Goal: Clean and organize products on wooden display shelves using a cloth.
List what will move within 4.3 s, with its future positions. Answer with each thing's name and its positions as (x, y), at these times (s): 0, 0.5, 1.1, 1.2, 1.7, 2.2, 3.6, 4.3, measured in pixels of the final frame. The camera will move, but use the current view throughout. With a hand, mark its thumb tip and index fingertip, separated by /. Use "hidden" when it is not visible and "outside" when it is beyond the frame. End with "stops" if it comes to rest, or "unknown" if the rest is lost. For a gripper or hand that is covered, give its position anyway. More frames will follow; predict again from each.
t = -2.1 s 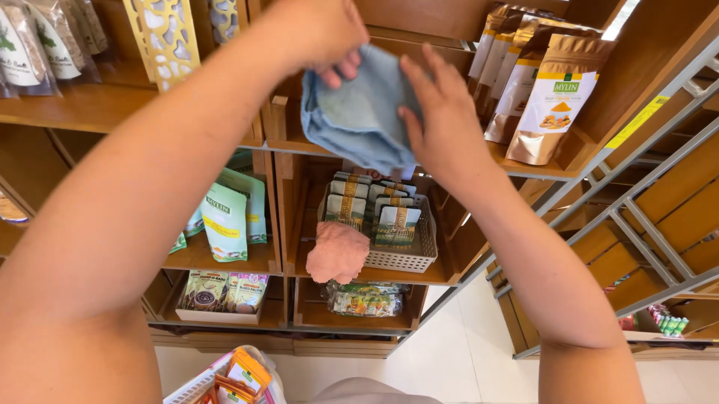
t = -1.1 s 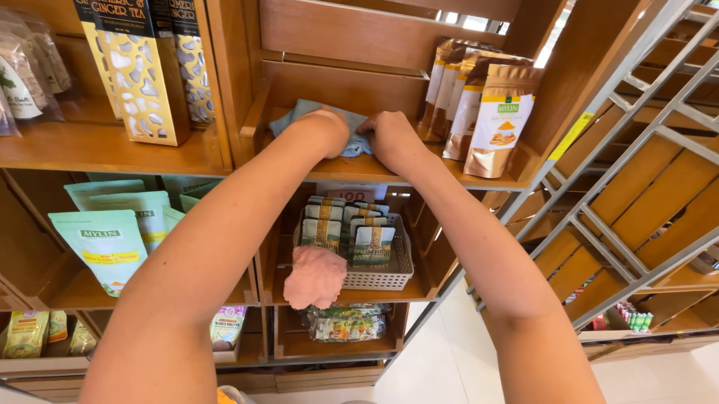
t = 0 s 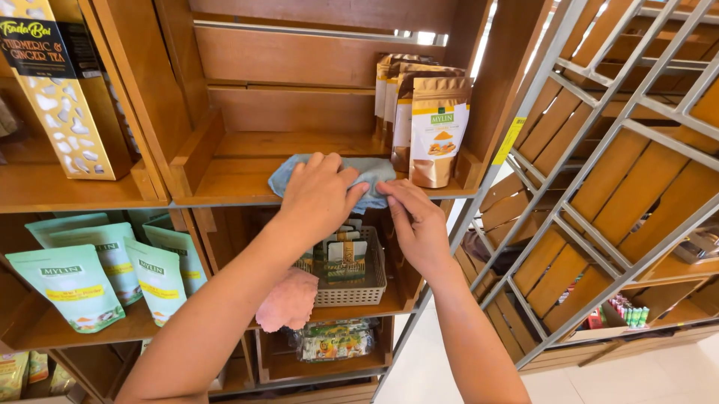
blue cloth: (335, 180) (352, 185) (446, 173) (439, 175) (552, 127) (500, 181) outside outside
left hand: (360, 183)/(354, 176) (372, 201)/(372, 185) (452, 169)/(450, 154) (444, 171)/(437, 157) (498, 124)/(515, 99) (485, 194)/(502, 185) outside outside
right hand: (391, 199)/(378, 183) (404, 214)/(401, 195) (471, 176)/(474, 151) (463, 186)/(469, 162) (473, 191)/(466, 173) (521, 211)/(520, 191) outside outside

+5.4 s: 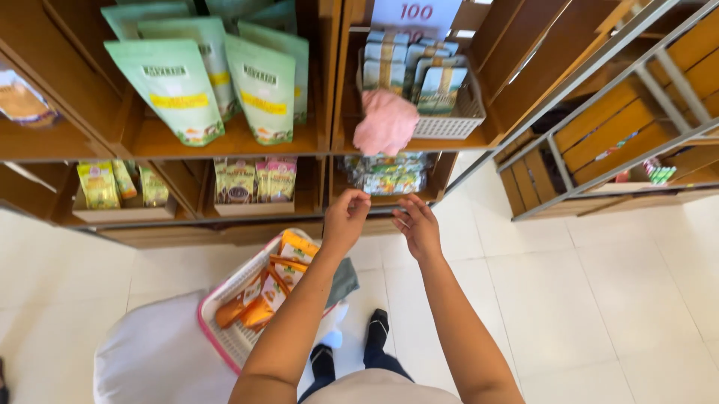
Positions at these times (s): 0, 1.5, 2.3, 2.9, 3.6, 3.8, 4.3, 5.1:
pink cloth: (385, 122) (446, 174) (421, 198) (440, 215) (486, 207) (468, 223) (378, 255) (282, 279)
left hand: (370, 204)/(369, 200) (421, 176)/(427, 148) (401, 179)/(390, 157) (426, 203)/(415, 159) (483, 214)/(470, 187) (467, 224)/(446, 196) (380, 255)/(353, 225) (282, 278)/(272, 281)
right hand: (410, 202)/(411, 195) (458, 161)/(454, 144) (425, 185)/(432, 163) (452, 212)/(470, 164) (481, 198)/(484, 186) (463, 210)/(461, 198) (378, 243)/(378, 233) (325, 278)/(328, 274)

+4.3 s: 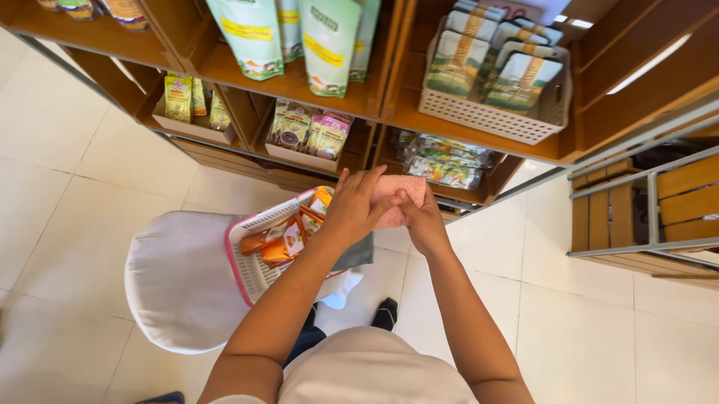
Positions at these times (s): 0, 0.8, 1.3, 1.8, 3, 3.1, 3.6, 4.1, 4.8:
pink cloth: (395, 200) (312, 203) (298, 200) (289, 188) (346, 203) (360, 212) (459, 161) (564, 242) (531, 216)
orange foil pouch with white label: (322, 201) (322, 201) (337, 208) (335, 197) (421, 186) (443, 196) (533, 221) (570, 223) (543, 216)
left hand: (398, 200)/(384, 167) (310, 201)/(302, 201) (294, 201)/(288, 203) (288, 189)/(282, 190) (334, 195)/(354, 181) (349, 200)/(370, 187) (445, 175)/(439, 147) (533, 263)/(539, 251) (502, 216)/(541, 206)
right hand: (400, 190)/(404, 183) (348, 220)/(353, 219) (344, 223)/(362, 223) (344, 202)/(345, 203) (374, 218)/(398, 200) (387, 226)/(411, 203) (506, 260)/(527, 235) (543, 266)/(565, 241) (510, 257)/(540, 232)

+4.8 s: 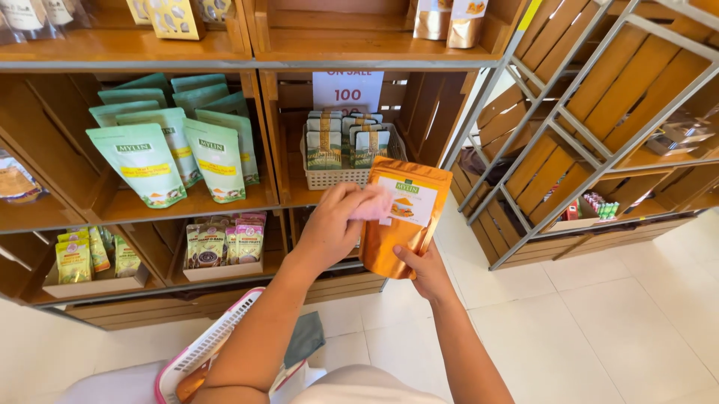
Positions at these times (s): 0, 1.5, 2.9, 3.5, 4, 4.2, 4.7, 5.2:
pink cloth: (373, 205) (400, 178) (398, 225) (426, 196) (407, 235) (406, 235) (364, 221) (373, 233)
orange foil pouch with white label: (403, 215) (398, 226) (435, 204) (431, 204) (438, 201) (438, 201) (429, 196) (398, 199)
left hand: (357, 214)/(374, 196) (389, 182)/(427, 181) (378, 228)/(405, 213) (435, 201)/(459, 197) (426, 258)/(422, 261) (423, 255)/(434, 257) (359, 225)/(354, 202) (369, 232)/(366, 213)
right hand: (393, 251)/(405, 226) (390, 261)/(407, 228) (431, 232)/(441, 216) (470, 232)/(425, 210) (483, 234)/(437, 212) (468, 221)/(444, 206) (441, 224)/(438, 216) (400, 225)/(432, 208)

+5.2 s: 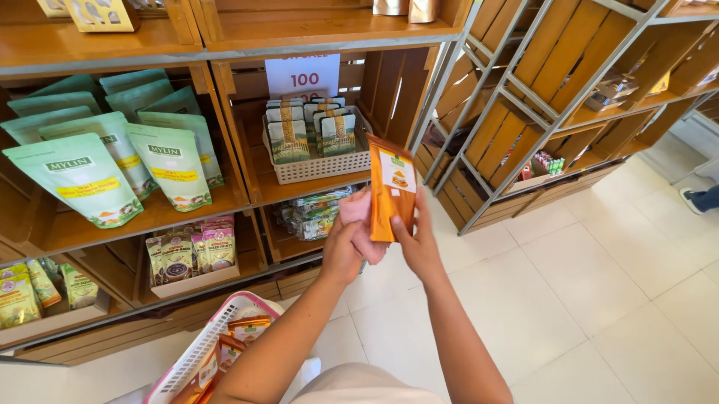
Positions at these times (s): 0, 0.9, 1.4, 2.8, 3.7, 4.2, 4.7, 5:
pink cloth: (362, 222) (431, 225) (424, 223) (373, 213) (347, 219) (326, 241) (324, 248) (333, 236)
orange foil pouch with white label: (392, 189) (421, 192) (400, 194) (382, 196) (359, 192) (369, 187) (374, 198) (363, 190)
left hand: (358, 221)/(351, 203) (437, 241)/(456, 230) (433, 237)/(443, 229) (363, 226)/(383, 201) (336, 241)/(349, 209) (326, 244)/(318, 216) (318, 258)/(312, 232) (333, 252)/(338, 226)
right hand: (391, 212)/(418, 190) (463, 222)/(426, 215) (446, 223)/(412, 222) (427, 212)/(380, 204) (395, 205)/(356, 198) (395, 208)/(364, 198) (398, 200)/(370, 201) (380, 207)/(360, 203)

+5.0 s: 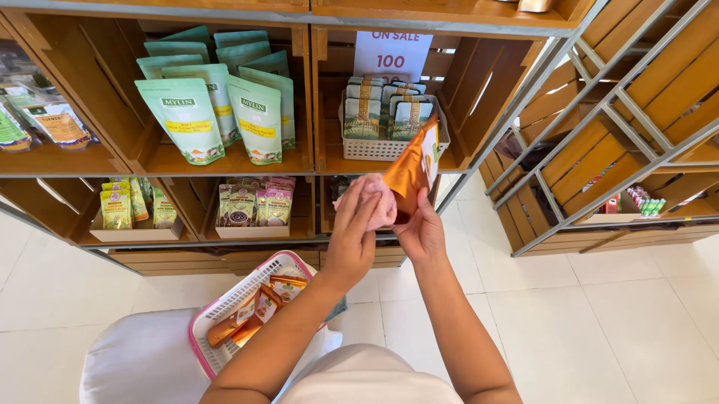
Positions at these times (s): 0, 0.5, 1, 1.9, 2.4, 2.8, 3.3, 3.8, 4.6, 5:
pink cloth: (374, 201) (383, 203) (398, 204) (427, 191) (376, 171) (365, 151) (407, 163) (425, 177) (379, 133) (360, 150)
orange foil pouch with white label: (415, 168) (426, 176) (480, 176) (439, 180) (387, 180) (364, 190) (402, 162) (436, 146) (416, 159) (439, 106)
left hand: (370, 217)/(381, 192) (373, 214)/(389, 190) (376, 212)/(396, 194) (415, 203)/(437, 185) (371, 183)/(396, 174) (369, 169)/(393, 154) (411, 178)/(431, 173) (428, 191)/(452, 185) (385, 147)/(382, 116) (352, 141)/(364, 117)
right hand: (428, 188)/(409, 182) (422, 197)/(421, 184) (454, 206)/(471, 192) (431, 218)/(443, 196) (378, 215)/(391, 198) (358, 216)/(372, 199) (399, 199)/(410, 185) (435, 181)/(446, 161) (435, 186)/(426, 165) (446, 148)/(446, 121)

